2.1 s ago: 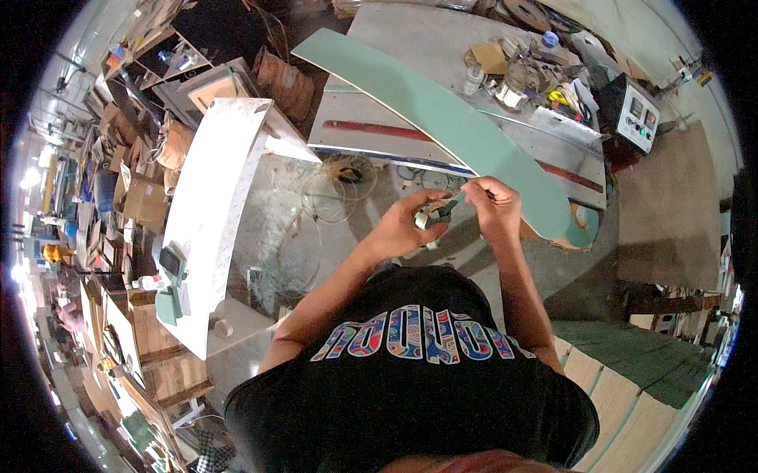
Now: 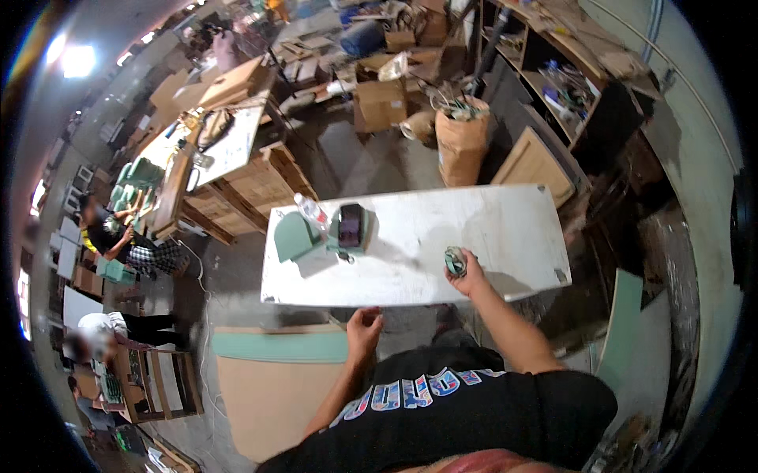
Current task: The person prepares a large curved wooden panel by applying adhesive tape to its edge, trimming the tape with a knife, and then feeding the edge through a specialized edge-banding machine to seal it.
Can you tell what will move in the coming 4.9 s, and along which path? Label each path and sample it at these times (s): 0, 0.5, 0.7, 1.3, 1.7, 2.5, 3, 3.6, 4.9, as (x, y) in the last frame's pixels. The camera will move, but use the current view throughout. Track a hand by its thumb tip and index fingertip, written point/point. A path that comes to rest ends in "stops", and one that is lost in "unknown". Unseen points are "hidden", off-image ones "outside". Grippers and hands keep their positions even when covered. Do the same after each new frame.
long green panel with a rounded end: (621, 331) (621, 331) (621, 331) (621, 331) (621, 331) (565, 463) (561, 460) (564, 455) (518, 443)
left hand: (382, 314)/(378, 307) (389, 301)/(383, 292) (401, 287)/(395, 276) (452, 368)/(461, 361) (485, 440)/(492, 438) outside (596, 357)/(605, 339) (612, 311)/(607, 294) (581, 391)/(601, 359)
right hand: (465, 242)/(456, 245) (396, 174)/(395, 180) (426, 276)/(422, 274) (490, 370)/(490, 365) (508, 450)/(502, 444) outside outside outside unknown

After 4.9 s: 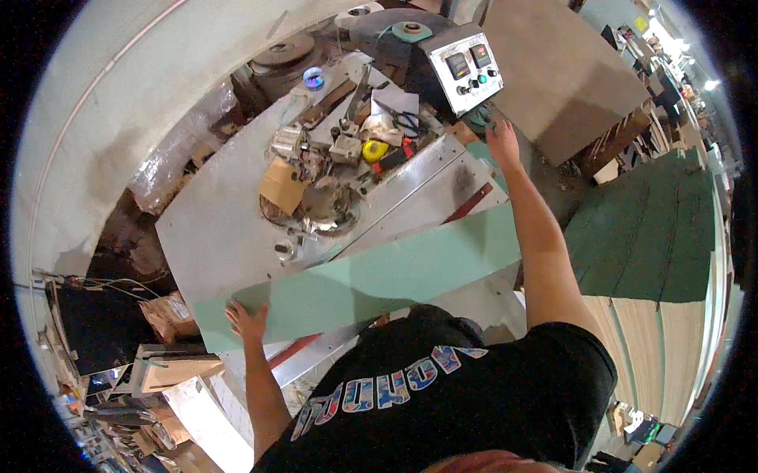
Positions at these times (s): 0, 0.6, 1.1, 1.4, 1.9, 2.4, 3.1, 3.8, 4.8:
long green panel with a rounded end: (379, 279) (383, 287) (382, 287) (381, 283) (364, 278) (353, 274) (368, 275) (391, 268) (445, 234)
left hand: (267, 306)/(232, 302) (295, 317)/(253, 302) (294, 318)/(250, 306) (296, 316)/(254, 303) (255, 308)/(224, 310) unknown
right hand: (488, 128)/(495, 117) (476, 93)/(477, 86) (472, 96)/(458, 79) (472, 100)/(462, 79) (439, 236)/(429, 219) (434, 256)/(433, 234) (467, 260)/(503, 263) (489, 249)/(481, 249) (519, 218)/(513, 213)

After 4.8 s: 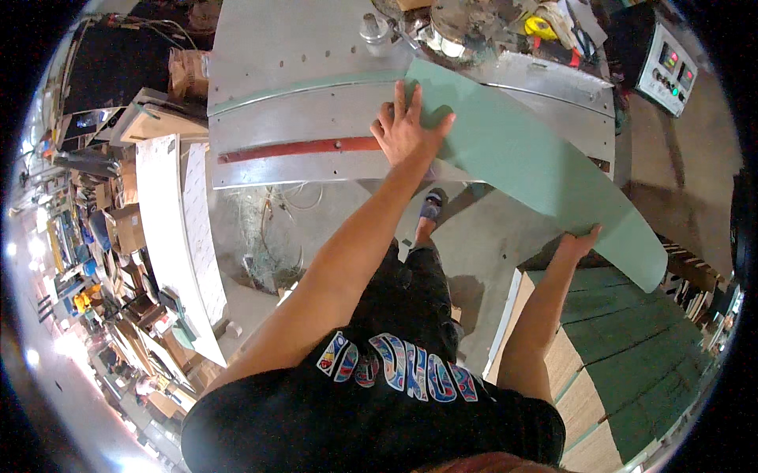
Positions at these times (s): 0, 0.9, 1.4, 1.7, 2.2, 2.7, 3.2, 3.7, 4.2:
long green panel with a rounded end: (535, 166) (527, 149) (477, 127) (453, 117) (420, 106) (425, 111) (401, 105) (392, 100) (389, 100)
left hand: (453, 120)/(417, 89) (416, 95)/(380, 80) (379, 88)/(347, 73) (355, 87)/(327, 72) (320, 74)/(285, 65) (352, 85)/(328, 78) (323, 77)/(301, 71) (376, 108)/(358, 91) (341, 82)/(328, 76)
right hand: (599, 224)/(596, 215) (593, 211)/(584, 200) (466, 181)/(478, 149) (442, 177)/(454, 143) (407, 163)/(419, 131) (464, 182)/(478, 151) (428, 175)/(439, 144) (399, 154)/(407, 121) (456, 184)/(466, 151)

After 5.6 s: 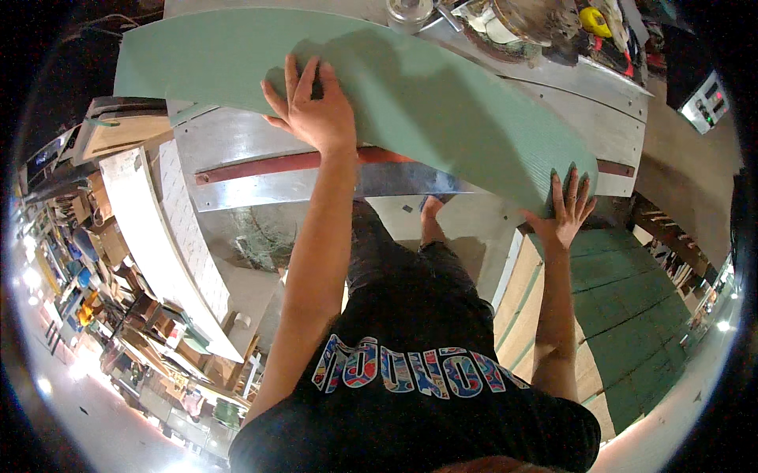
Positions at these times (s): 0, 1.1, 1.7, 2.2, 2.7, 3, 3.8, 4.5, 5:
long green panel with a rounded end: (365, 85) (309, 81) (298, 88) (287, 106) (273, 118) (263, 123) (234, 132) (259, 160) (306, 209)
left hand: (328, 67)/(319, 61) (203, 79)/(178, 90) (146, 83)/(134, 67) (129, 101)/(129, 92) (126, 132)/(119, 139) (122, 150)/(122, 150) (141, 190)/(138, 196) (205, 229)/(207, 237) (275, 256)/(274, 264)
right hand: (519, 210)/(552, 172) (474, 172)/(504, 127) (435, 162)/(457, 109) (411, 163)/(428, 103) (387, 164)/(393, 101) (373, 154)/(370, 94) (363, 122)/(352, 60) (299, 128)/(325, 70) (299, 109)/(345, 68)

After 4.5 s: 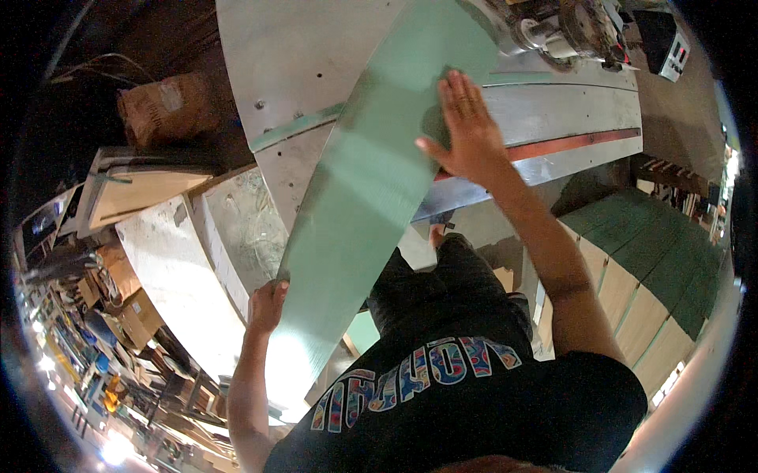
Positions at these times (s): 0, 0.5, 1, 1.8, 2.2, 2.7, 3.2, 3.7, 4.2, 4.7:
long green panel with a rounded end: (364, 183) (424, 226) (474, 220) (516, 222) (526, 187) (540, 164) (506, 115) (476, 103) (467, 88) (435, 78)
left hand: (285, 280)/(281, 292) (381, 290)/(373, 301) (446, 263)/(438, 273) (475, 204)/(458, 213) (530, 203)/(499, 196) (529, 163)/(503, 170) (528, 142)/(489, 174) (507, 110)/(462, 100) (481, 94)/(429, 83) (448, 74)/(384, 68)
right hand: (421, 140)/(446, 83) (418, 122)/(459, 81) (454, 110)/(478, 66) (544, 258)/(543, 247) (566, 210)/(562, 204) (586, 241)/(610, 221) (609, 202)/(597, 199) (607, 183)/(599, 183) (569, 220)/(593, 187) (554, 209)/(572, 182)

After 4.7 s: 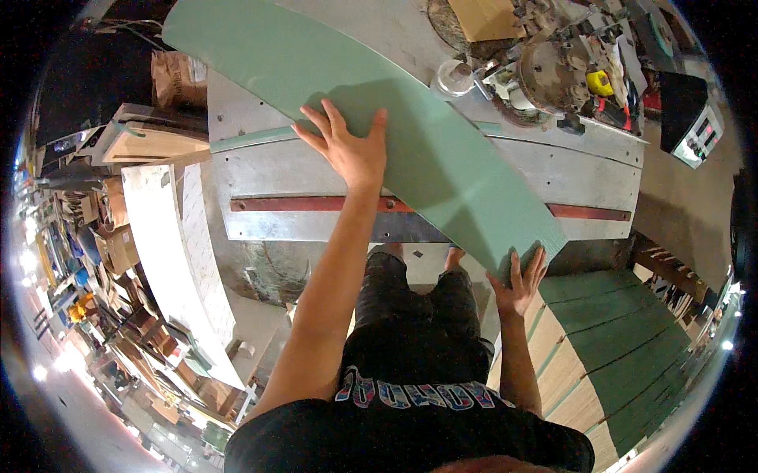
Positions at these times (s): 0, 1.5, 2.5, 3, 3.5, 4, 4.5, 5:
long green panel with a rounded end: (377, 116) (339, 109) (296, 129) (265, 141) (167, 165) (78, 227) hidden hidden
left hand: (385, 115)/(324, 102) (273, 78)/(229, 89) (174, 131)/(187, 126) (161, 178)/(172, 167) (140, 226)/(144, 217) (84, 282)/(80, 259) unknown
right hand: (490, 273)/(514, 251) (449, 232)/(457, 204) (412, 212)/(405, 176) (389, 182)/(370, 146) (287, 108)/(270, 88) (129, 44)/(151, 15) unknown

